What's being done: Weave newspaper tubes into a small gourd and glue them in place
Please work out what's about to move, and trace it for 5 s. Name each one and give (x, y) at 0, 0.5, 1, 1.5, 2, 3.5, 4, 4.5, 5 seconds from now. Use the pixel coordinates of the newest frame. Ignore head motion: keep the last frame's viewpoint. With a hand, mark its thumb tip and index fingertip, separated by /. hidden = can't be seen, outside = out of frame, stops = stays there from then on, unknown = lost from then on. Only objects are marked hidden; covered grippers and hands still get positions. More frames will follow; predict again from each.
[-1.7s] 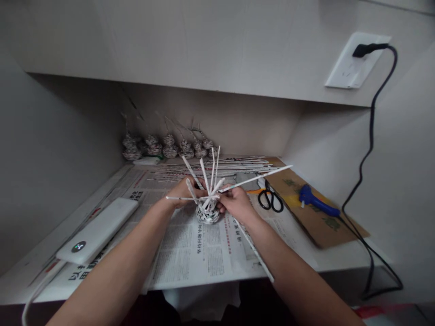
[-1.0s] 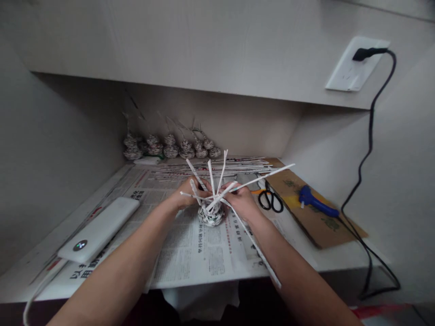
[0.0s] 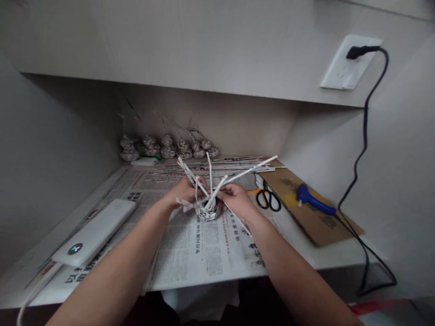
left hand: (210, 195)/(208, 191) (213, 195)/(210, 193) (214, 195)/(214, 193) (208, 187)/(208, 185) (206, 184)/(205, 182) (217, 190)/(215, 186) (215, 191)/(214, 187) (213, 190)/(213, 186) (214, 184)/(211, 186)
right hand: (213, 192)/(215, 193) (218, 192)/(219, 193) (222, 189)/(223, 190) (228, 179)/(233, 191) (220, 187)/(221, 191) (223, 183)/(223, 187) (219, 188)/(223, 187) (218, 190)/(222, 190) (218, 192)/(221, 191)

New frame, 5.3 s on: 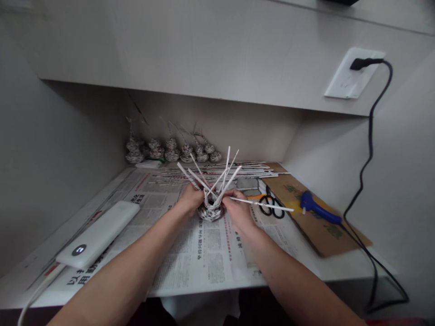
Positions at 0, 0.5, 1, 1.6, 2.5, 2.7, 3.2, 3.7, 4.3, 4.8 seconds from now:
right hand: (222, 196)/(224, 195) (219, 196)/(221, 196) (218, 193)/(219, 193) (214, 195)/(216, 192) (218, 194)/(219, 192) (222, 193)/(221, 192) (222, 194)/(224, 194) (221, 194)/(223, 193) (225, 187)/(223, 192) (226, 189)/(225, 186)

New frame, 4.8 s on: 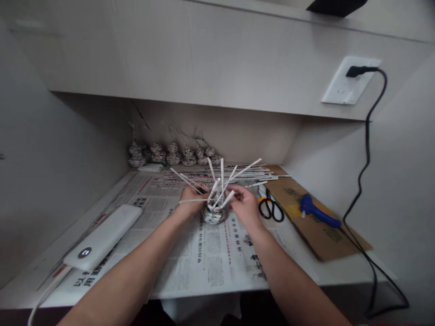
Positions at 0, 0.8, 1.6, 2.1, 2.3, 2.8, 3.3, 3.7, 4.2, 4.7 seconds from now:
right hand: (225, 193)/(225, 190) (227, 196)/(229, 198) (222, 195)/(226, 199) (219, 197)/(220, 198) (219, 198)/(221, 200) (220, 195)/(223, 194) (219, 195)/(222, 199) (221, 193)/(224, 198) (218, 202)/(215, 195) (222, 195)/(223, 195)

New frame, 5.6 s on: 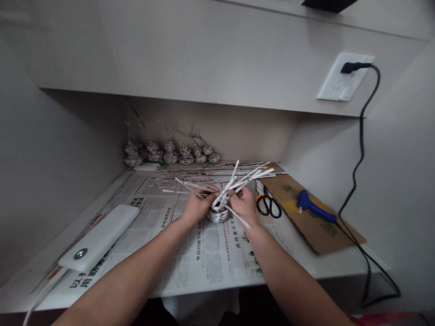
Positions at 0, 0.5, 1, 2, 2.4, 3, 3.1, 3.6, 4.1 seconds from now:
partly woven newspaper gourd with protruding tubes: (217, 210) (215, 207) (214, 207) (214, 212) (215, 214) (209, 206) (209, 205) stops
left hand: (220, 193)/(219, 193) (215, 191)/(215, 191) (216, 193)/(218, 192) (220, 196)/(219, 198) (223, 197)/(221, 201) (209, 189)/(211, 188) (207, 188)/(209, 186) (211, 194)/(215, 189) (210, 193)/(215, 189)
right hand: (228, 189)/(227, 188) (222, 192)/(222, 189) (227, 194)/(225, 194) (222, 194)/(221, 195) (224, 193)/(220, 192) (229, 192)/(225, 189) (222, 198)/(217, 194) stops

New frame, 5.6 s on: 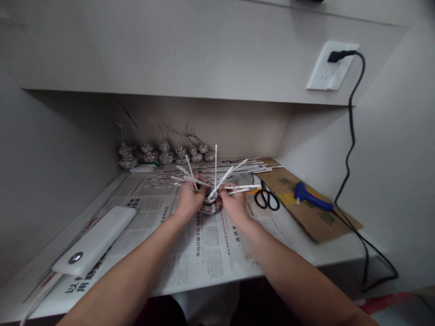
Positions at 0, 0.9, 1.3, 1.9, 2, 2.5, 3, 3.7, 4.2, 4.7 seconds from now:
left hand: (207, 185)/(208, 186) (212, 187)/(211, 188) (210, 188)/(211, 187) (208, 186)/(208, 187) (208, 187)/(209, 186) (211, 187)/(210, 186) (212, 187)/(210, 186) (209, 190)/(212, 188) (209, 189)/(212, 189) (208, 199)/(213, 189)
right hand: (218, 185)/(220, 190) (217, 185)/(218, 187) (218, 184)/(220, 187) (214, 190)/(214, 190) (214, 191)/(214, 190) (214, 188)/(218, 188) (215, 189)/(218, 189) (216, 184)/(218, 188) (213, 195)/(213, 193) (215, 193)/(217, 191)

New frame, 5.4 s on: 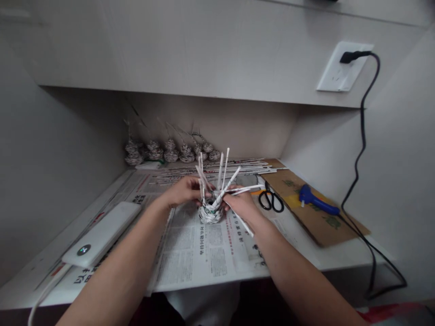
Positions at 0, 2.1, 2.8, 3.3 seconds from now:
left hand: (212, 196)/(215, 190) (215, 186)/(213, 182) (215, 189)/(212, 187) (217, 190)/(216, 189)

